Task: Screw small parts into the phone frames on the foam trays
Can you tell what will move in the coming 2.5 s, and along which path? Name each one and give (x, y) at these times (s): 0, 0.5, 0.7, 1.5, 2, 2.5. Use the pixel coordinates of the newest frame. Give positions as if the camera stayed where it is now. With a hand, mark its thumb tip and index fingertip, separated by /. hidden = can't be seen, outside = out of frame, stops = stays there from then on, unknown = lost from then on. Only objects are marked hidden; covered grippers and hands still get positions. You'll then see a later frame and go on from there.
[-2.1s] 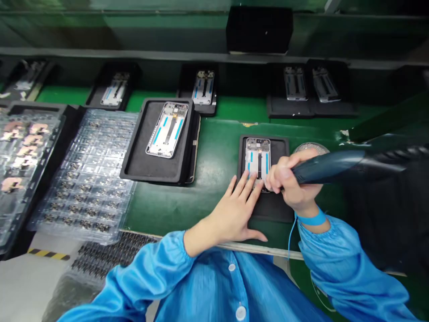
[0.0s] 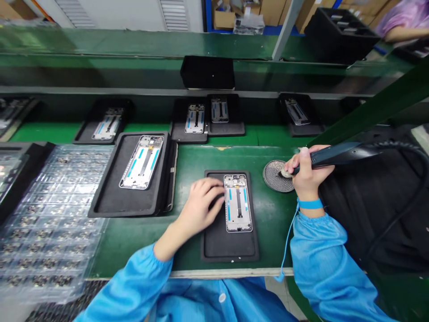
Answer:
dark electric screwdriver: (330, 157) (338, 164) (303, 169) (276, 175) (270, 169) (336, 165)
black foam tray with phone frame: (229, 215) (232, 232) (233, 234) (237, 234) (237, 234) (233, 226)
left hand: (220, 197)/(227, 194) (232, 196)/(236, 183) (233, 196)/(238, 182) (237, 197)/(241, 183) (237, 197)/(242, 182) (232, 188)/(237, 177)
right hand: (300, 149)/(308, 154) (299, 153)/(309, 159) (264, 167)/(276, 169) (241, 179)/(254, 177) (231, 178)/(247, 172) (309, 153)/(324, 160)

